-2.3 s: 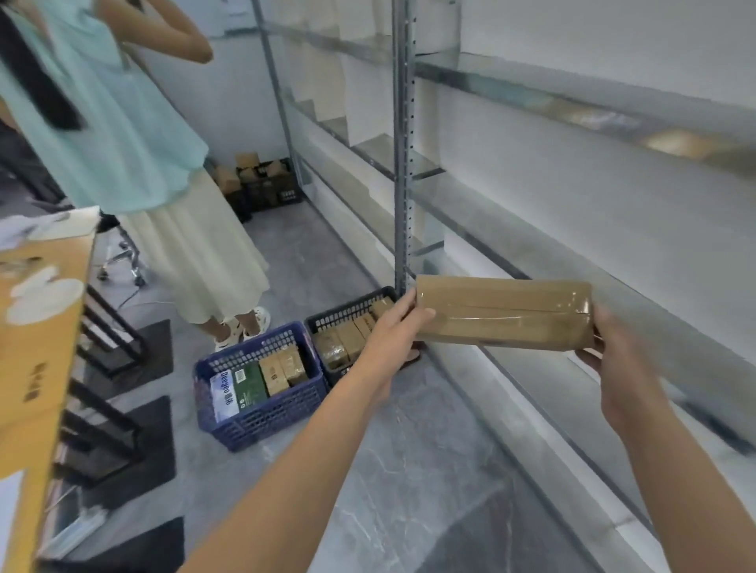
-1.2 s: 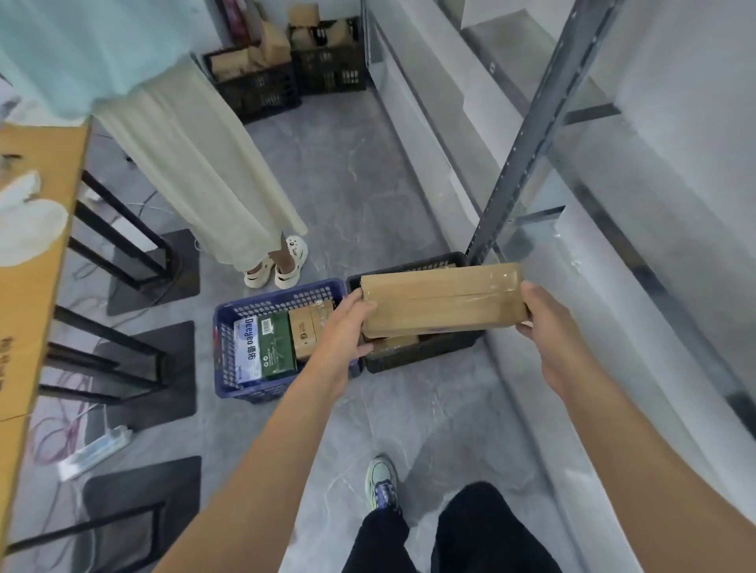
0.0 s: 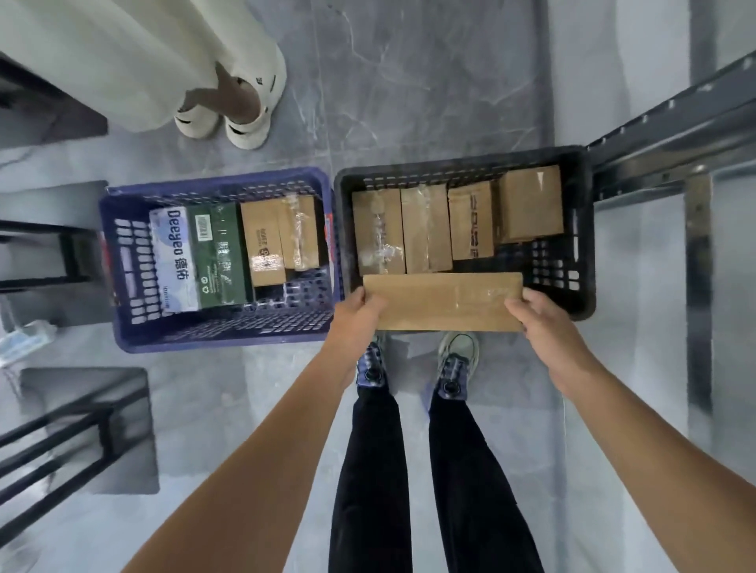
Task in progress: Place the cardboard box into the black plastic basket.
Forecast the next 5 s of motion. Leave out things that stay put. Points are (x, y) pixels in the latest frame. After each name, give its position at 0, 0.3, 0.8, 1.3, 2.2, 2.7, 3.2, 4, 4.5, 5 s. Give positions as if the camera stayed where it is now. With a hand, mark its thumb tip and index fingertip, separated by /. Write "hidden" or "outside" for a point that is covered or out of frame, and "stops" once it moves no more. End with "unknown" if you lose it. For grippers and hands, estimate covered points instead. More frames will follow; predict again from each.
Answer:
long plain taped cardboard box: (443, 301) (430, 293) (422, 293) (411, 289) (413, 289) (425, 298) (425, 298) (425, 298) hidden hidden
left hand: (387, 298)/(376, 291) (397, 284)/(368, 282) (400, 289)/(369, 291) (394, 294)/(389, 302) (392, 291)/(391, 303) (471, 213)/(444, 210) unknown
right hand: (503, 290)/(509, 288) (482, 292)/(490, 284) (461, 289)/(462, 293) (449, 291)/(447, 288) (454, 280)/(472, 272) (572, 235)/(567, 223) unknown

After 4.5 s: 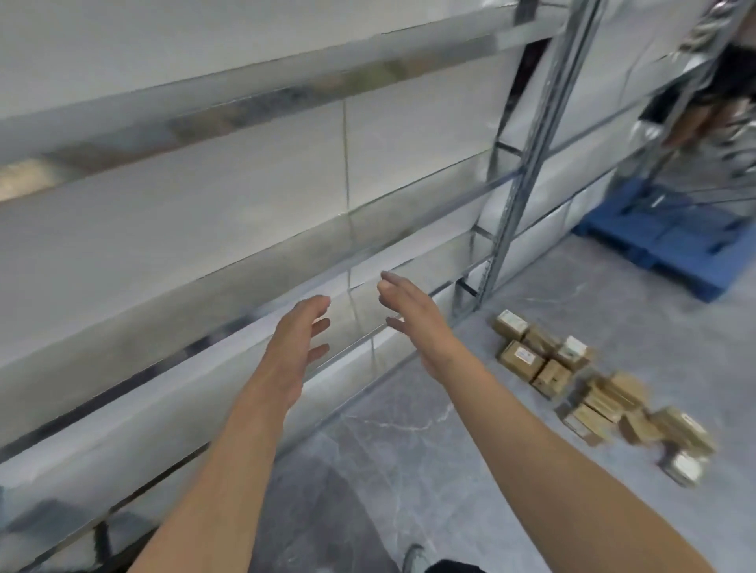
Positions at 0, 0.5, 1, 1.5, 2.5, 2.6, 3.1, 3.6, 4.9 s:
flat cardboard box with large printed shipping label: (510, 324) (510, 324) (510, 324) (510, 324) (510, 324) (510, 324) (510, 324) (513, 324) (603, 218)
left hand: (325, 297)/(329, 295) (494, 291)/(500, 295) (525, 269)/(526, 277) (555, 267)/(556, 268) (567, 269)/(568, 273) (557, 268)/(557, 273) (522, 292)/(520, 295) (515, 308)/(511, 313) (592, 198)/(597, 195)
right hand: (380, 283)/(380, 272) (528, 292)/(526, 287) (553, 273)/(556, 279) (589, 272)/(589, 279) (600, 274)/(599, 285) (588, 274)/(586, 286) (541, 305)/(539, 313) (528, 321)/(527, 328) (633, 209)/(628, 213)

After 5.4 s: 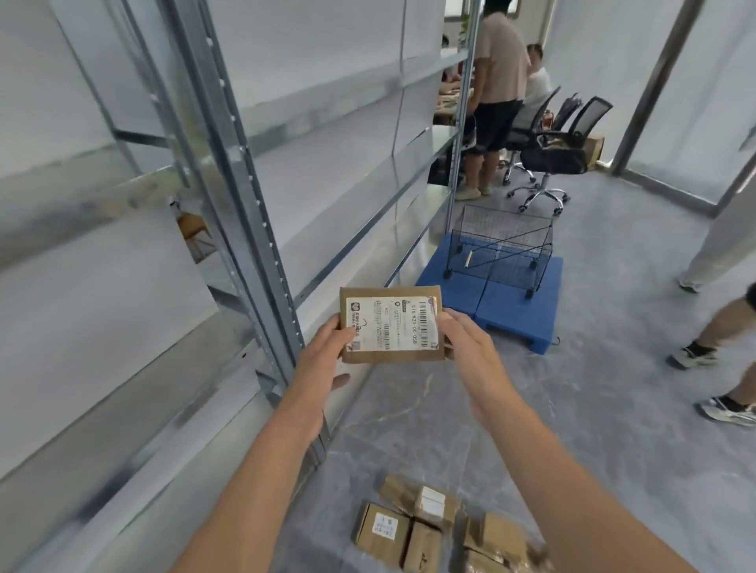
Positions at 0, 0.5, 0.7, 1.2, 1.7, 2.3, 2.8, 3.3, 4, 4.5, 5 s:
flat cardboard box with large printed shipping label: (391, 324) (184, 403) outside hidden hidden hidden hidden hidden hidden hidden outside
left hand: (350, 327)/(358, 310) (67, 459)/(80, 432) outside unknown
right hand: (440, 316)/(426, 312) (261, 369)/(247, 366) (35, 485)/(9, 489) unknown

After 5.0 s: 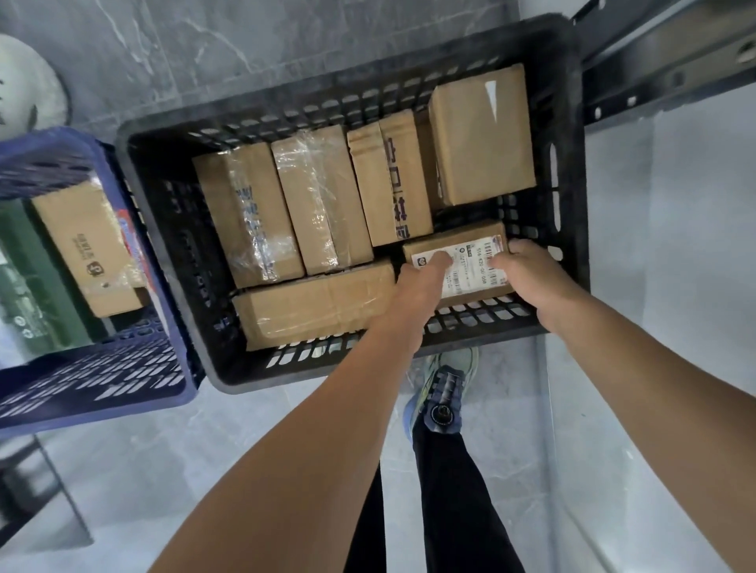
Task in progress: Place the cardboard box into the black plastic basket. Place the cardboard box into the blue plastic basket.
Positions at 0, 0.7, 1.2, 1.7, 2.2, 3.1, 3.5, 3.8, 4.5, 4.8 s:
flat cardboard box with large printed shipping label: (458, 266) (438, 258) (445, 265) (445, 265) (445, 265) hidden hidden hidden hidden hidden
left hand: (448, 256)/(416, 270) (454, 262)/(424, 274) (462, 249)/(438, 255) unknown
right hand: (487, 259)/(480, 256) (475, 263)/(467, 269) (513, 248)/(498, 235) unknown

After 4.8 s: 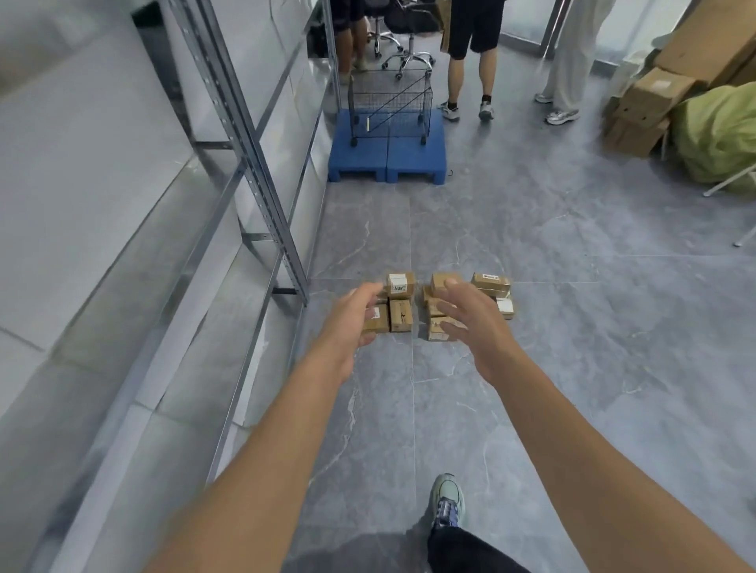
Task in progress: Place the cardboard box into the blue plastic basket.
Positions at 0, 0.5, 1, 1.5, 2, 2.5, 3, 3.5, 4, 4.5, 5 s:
small cardboard box with two white labels: (400, 284) (400, 284) (400, 284) (400, 284) (400, 284) (402, 283) (393, 245) (378, 127) (379, 30) (346, 31) (262, 91)
left hand: (382, 286)/(388, 290) (404, 250)/(401, 258) (385, 213)/(387, 219) (389, 230)/(389, 237) (395, 257)/(396, 259) (393, 269)/(394, 275) (380, 231)/(386, 236) (362, 110)/(369, 113) (361, 13)/(368, 12) (335, 7)/(335, 14) (255, 71)/(254, 74)
right hand: (446, 282)/(439, 283) (466, 243)/(461, 246) (440, 211)/(438, 221) (428, 225)/(428, 231) (418, 255)/(419, 263) (412, 268)/(413, 279) (404, 222)/(405, 238) (400, 103)/(392, 111) outside/(403, 15) outside/(367, 11) (286, 42)/(284, 60)

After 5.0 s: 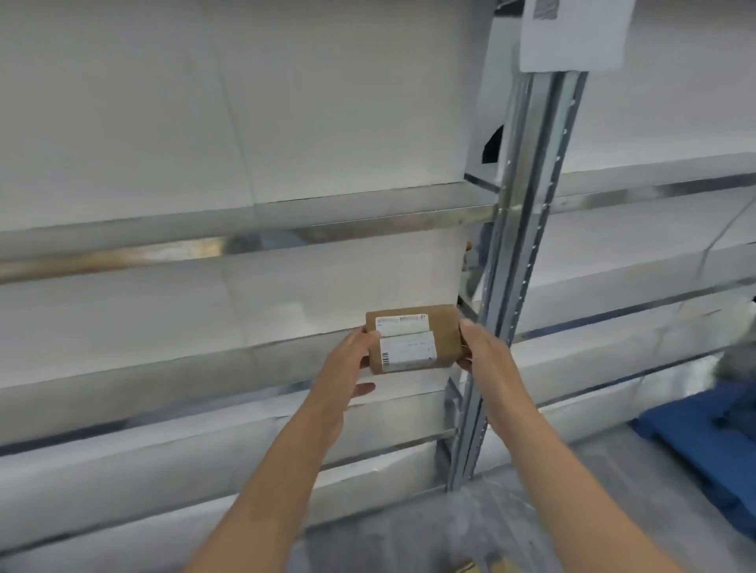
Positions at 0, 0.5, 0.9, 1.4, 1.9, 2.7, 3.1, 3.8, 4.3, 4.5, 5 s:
small cardboard box with two white labels: (413, 338) (144, 420) outside outside outside outside outside outside outside outside outside
left hand: (373, 332)/(388, 329) (36, 447)/(95, 424) outside outside outside unknown
right hand: (465, 323)/(445, 335) (197, 386)/(190, 410) outside outside outside outside outside outside outside outside outside

